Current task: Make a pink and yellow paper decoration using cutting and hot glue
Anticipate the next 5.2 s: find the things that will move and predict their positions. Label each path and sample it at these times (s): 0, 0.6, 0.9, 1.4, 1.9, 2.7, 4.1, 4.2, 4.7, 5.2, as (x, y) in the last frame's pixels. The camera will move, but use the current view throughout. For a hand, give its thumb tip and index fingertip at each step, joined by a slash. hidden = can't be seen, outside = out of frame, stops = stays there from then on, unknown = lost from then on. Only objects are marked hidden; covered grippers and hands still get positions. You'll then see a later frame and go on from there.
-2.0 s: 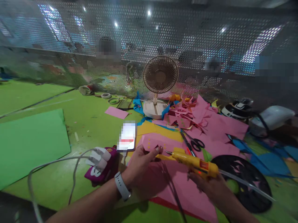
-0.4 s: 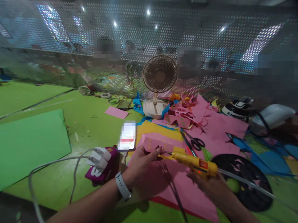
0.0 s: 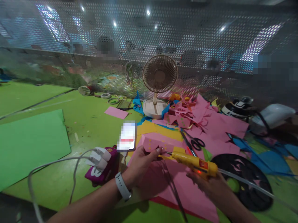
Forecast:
yellow hot glue gun: (194, 163) (194, 162) (194, 162) (194, 163) (207, 162) (228, 161) (227, 158) stops
pink paper strip with cutouts: (156, 144) (156, 144) (156, 144) (156, 145) (156, 145) (158, 142) (156, 138) (156, 137) (156, 136) (153, 135)
long dark metal tweezers: (175, 190) (175, 190) (175, 190) (175, 190) (175, 190) (175, 190) (182, 153) (186, 153) (186, 152) (183, 133)
left hand: (162, 149)/(163, 147) (162, 149)/(163, 147) (162, 150)/(163, 146) (162, 150)/(162, 147) (161, 148)/(161, 146) (159, 144)/(158, 145) (152, 137)/(150, 135) stops
right hand: (193, 177)/(185, 176) (196, 177)/(185, 176) (194, 177)/(186, 176) (192, 176)/(185, 174) (203, 167)/(198, 167) (235, 167)/(237, 168) (178, 155)/(176, 156) (175, 157)/(173, 158) (176, 160)/(174, 158) (173, 134)/(172, 135)

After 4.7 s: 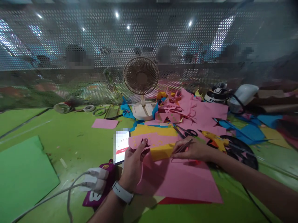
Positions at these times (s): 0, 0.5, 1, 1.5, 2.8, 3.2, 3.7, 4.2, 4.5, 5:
pink paper strip with cutouts: (151, 140) (148, 139) (145, 139) (145, 139) (148, 141) stops
long dark metal tweezers: (183, 147) (176, 130) (166, 131) (166, 134) (169, 131) (168, 132) (168, 133) (169, 133) (174, 136) (173, 138)
right hand: (176, 158)/(173, 156) (167, 133)/(166, 134) (157, 136)/(157, 138) (157, 139)/(157, 140) (158, 133)/(160, 135) (156, 136)/(158, 136) (156, 137)/(158, 137) (158, 136)/(160, 137) (165, 138)/(165, 139) (164, 139)/(163, 141)

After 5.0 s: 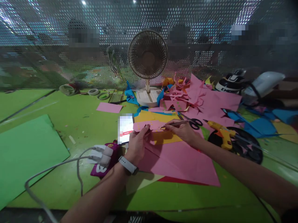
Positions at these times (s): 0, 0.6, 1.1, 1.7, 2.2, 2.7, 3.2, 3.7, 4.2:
pink paper strip with cutouts: (152, 126) (152, 127) (154, 127) (155, 127) (156, 128) (156, 129) stops
long dark metal tweezers: (176, 124) (175, 125) (178, 126) (182, 128) (183, 128) (185, 128) (186, 128) (187, 127) (188, 128)
left hand: (151, 125)/(149, 127) (151, 126)/(149, 126) (155, 129)/(153, 129) (157, 130)/(155, 131) (161, 133)/(159, 128) (163, 136)/(161, 129) stops
right hand: (167, 125)/(165, 127) (166, 127)/(165, 128) (170, 126)/(169, 127) (175, 128)/(173, 127) (176, 127)/(175, 126) (176, 126)/(176, 127) stops

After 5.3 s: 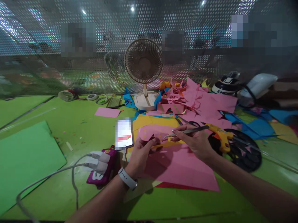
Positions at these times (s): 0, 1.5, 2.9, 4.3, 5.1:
pink paper strip with cutouts: (156, 133) (157, 134) (160, 134) (167, 115) (174, 142)
long dark metal tweezers: (188, 131) (189, 130) (184, 141) (198, 122) (200, 128)
left hand: (156, 139)/(156, 136) (161, 141)/(159, 134) (161, 141)/(161, 137) (155, 138)/(156, 136) (165, 147)/(165, 153)
right hand: (175, 131)/(175, 132) (179, 128)/(177, 128) (171, 140)/(167, 131) (187, 122)/(182, 114) (186, 125)/(180, 117)

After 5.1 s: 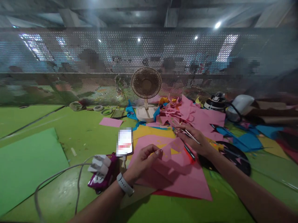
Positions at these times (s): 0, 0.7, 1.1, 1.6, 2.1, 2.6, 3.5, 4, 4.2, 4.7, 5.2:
pink paper strip with cutouts: (169, 147) (158, 132) (157, 132) (157, 132) (156, 131) (158, 132) (162, 134) (163, 135) stops
long dark metal tweezers: (189, 136) (181, 178) stops
black-handled scissors: hidden (186, 137) (185, 136) (188, 139) (192, 131) (176, 153) (180, 153) (181, 152) (182, 148) (180, 152) (181, 152)
left hand: (161, 152)/(161, 157) (151, 141)/(153, 142) (151, 143)/(155, 144) (153, 143)/(155, 145) (152, 143)/(153, 145) (152, 144)/(154, 146) (155, 145)/(156, 147) stops
right hand: (180, 133)/(175, 127) (187, 142)/(182, 138) (187, 139)/(188, 136) (192, 142)/(193, 140) (193, 136)/(196, 135) (180, 160)/(180, 154) (187, 158)/(183, 153) (187, 157)/(185, 153) (188, 154)/(185, 149) (186, 157)/(184, 151) (186, 157)/(183, 150)

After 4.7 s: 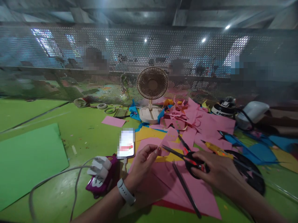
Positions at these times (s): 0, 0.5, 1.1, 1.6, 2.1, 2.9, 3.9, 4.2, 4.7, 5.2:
pink paper strip with cutouts: (169, 139) (170, 139) (170, 139) (170, 139) (168, 140) (171, 142) (175, 151) (181, 156) hidden hidden
black-handled scissors: (187, 160) (187, 159) (186, 158) (187, 159) (191, 152) (194, 139) (187, 139) stops
left hand: (159, 151)/(161, 152) (159, 152)/(162, 153) (159, 152)/(161, 153) (159, 152)/(161, 153) (159, 149)/(161, 151) (160, 150)/(160, 154) (162, 153)/(161, 161) (150, 144)/(155, 144) (155, 147)/(157, 150) (153, 144)/(156, 153)
right hand: (193, 166)/(191, 159) (193, 165)/(190, 158) (194, 164)/(192, 158) (193, 163)/(192, 157) (194, 159)/(195, 156) (195, 142)/(197, 143) (185, 149)/(180, 147) (195, 150)/(196, 153) (190, 113)/(188, 114) (190, 166)/(187, 163)

